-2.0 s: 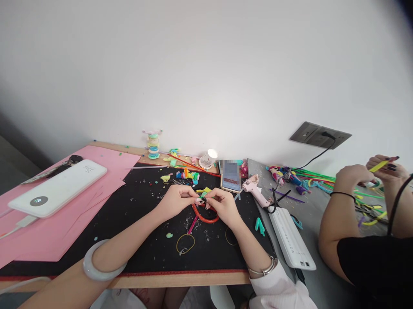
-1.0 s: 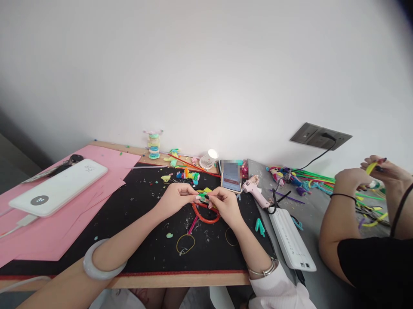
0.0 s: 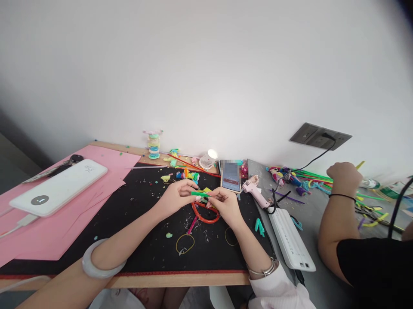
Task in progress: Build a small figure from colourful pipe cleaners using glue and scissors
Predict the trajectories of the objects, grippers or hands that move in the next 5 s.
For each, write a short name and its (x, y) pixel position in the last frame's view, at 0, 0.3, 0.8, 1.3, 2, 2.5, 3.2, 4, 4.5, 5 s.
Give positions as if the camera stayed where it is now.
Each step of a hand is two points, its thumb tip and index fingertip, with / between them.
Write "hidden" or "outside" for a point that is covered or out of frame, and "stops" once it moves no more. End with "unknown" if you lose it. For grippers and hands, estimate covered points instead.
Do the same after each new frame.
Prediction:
short green pipe cleaner piece: (199, 194) (203, 198) (200, 193) (205, 196) (203, 198) (202, 197) (202, 191) (198, 182) (206, 202) (201, 193)
left hand: (200, 198)/(198, 189) (199, 200)/(198, 199) (199, 197)/(199, 192) (198, 197)/(196, 198) (199, 201)/(199, 202) (197, 198)/(197, 199) (198, 192)/(195, 191) (193, 184)/(190, 182) (200, 201)/(200, 198) (200, 198)/(197, 193)
right hand: (207, 198)/(209, 198) (205, 201)/(206, 199) (208, 196)/(210, 197) (206, 200)/(208, 196) (204, 200)/(206, 203) (207, 198)/(209, 201) (212, 193)/(211, 193) (224, 189)/(216, 186) (212, 195)/(207, 192) (210, 196)/(209, 193)

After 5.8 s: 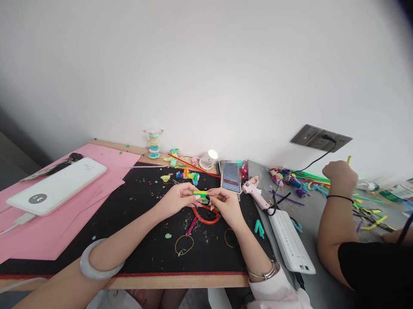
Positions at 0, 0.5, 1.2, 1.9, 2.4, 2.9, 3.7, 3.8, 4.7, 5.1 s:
short green pipe cleaner piece: (201, 193) (200, 193) (202, 197) (203, 194) (203, 195) (203, 196) (203, 196) (203, 196) (198, 203) (205, 203)

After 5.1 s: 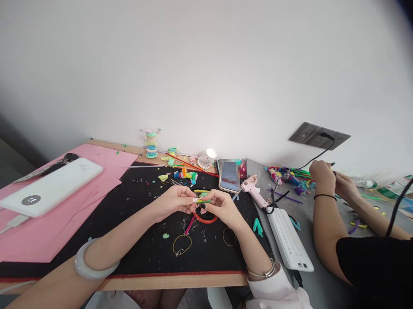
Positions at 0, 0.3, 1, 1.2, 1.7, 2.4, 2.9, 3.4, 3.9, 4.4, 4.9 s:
short green pipe cleaner piece: (203, 202) (201, 201) (201, 200) (201, 199) (198, 197) (204, 199) (199, 198) (201, 197) (200, 192) stops
left hand: (199, 200)/(196, 200) (202, 200)/(197, 201) (199, 200)/(199, 200) (199, 200)/(197, 201) (200, 200)/(196, 199) (197, 198)/(193, 198) (202, 201)/(198, 199) (201, 197)/(196, 201) (200, 198)/(198, 194) (199, 194)/(198, 193) (196, 192)/(197, 191)
right hand: (203, 205)/(204, 202) (204, 201)/(206, 199) (206, 198)/(208, 198) (205, 199)/(207, 198) (206, 200)/(208, 199) (201, 203)/(206, 200) (206, 195)/(208, 197) (205, 195)/(206, 198) (209, 192)/(210, 195) (206, 196)/(206, 193) (207, 195)/(205, 189)

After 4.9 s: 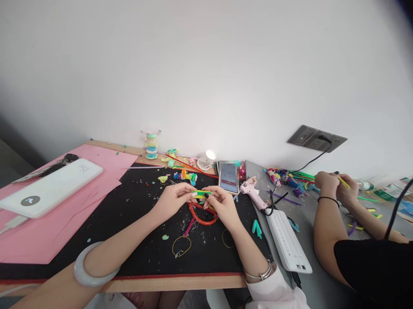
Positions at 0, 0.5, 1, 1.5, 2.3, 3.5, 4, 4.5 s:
folded yellow pipe cleaner piece: (201, 196) (202, 198) (187, 177) (190, 180) (192, 181) (192, 181) (194, 182) (192, 184)
pink hot glue gun: (252, 191) (252, 191) (252, 191) (250, 186) (254, 185) (257, 182) (239, 181) (216, 190)
left hand: (196, 194)/(197, 192) (198, 196)/(198, 191) (183, 178)/(179, 177) (184, 180)/(185, 176) (188, 184)/(189, 181) (188, 185)/(188, 180) (190, 187)/(189, 180) (191, 188)/(191, 181)
right hand: (207, 196)/(204, 191) (209, 193)/(207, 195) (217, 191)/(213, 188) (252, 189)/(253, 180) (252, 194)/(261, 188) (257, 195)/(261, 185) (231, 187)/(228, 182) (211, 196)/(207, 191)

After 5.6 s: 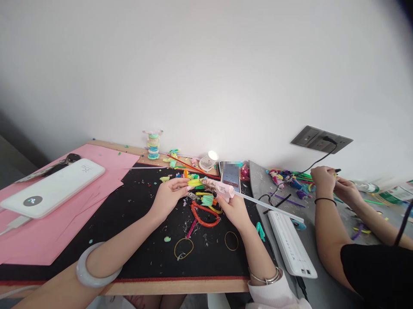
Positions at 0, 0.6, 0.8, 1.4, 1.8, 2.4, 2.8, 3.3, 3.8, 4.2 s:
folded yellow pipe cleaner piece: (195, 183) (194, 183) (193, 183) (193, 183) (194, 181) (191, 178) (191, 176) (189, 174) (194, 180) (201, 187)
pink hot glue gun: (221, 189) (220, 189) (218, 191) (216, 192) (220, 189) (245, 182) (261, 184) (253, 186) (255, 191) (255, 191)
left hand: (193, 187)/(190, 182) (192, 185)/(190, 181) (192, 184)/(191, 181) (192, 184)/(190, 180) (189, 182)/(188, 178) (186, 181)/(184, 176) (185, 180)/(184, 175) (183, 178)/(181, 173) (188, 182)/(187, 177) (194, 187)/(194, 182)
right hand: (218, 196)/(214, 191) (217, 196)/(213, 185) (215, 197)/(210, 186) (213, 198)/(208, 187) (218, 196)/(214, 190) (239, 186)/(239, 177) (258, 191)/(265, 187) (256, 195)/(258, 185) (217, 189)/(209, 184) (213, 189)/(209, 188)

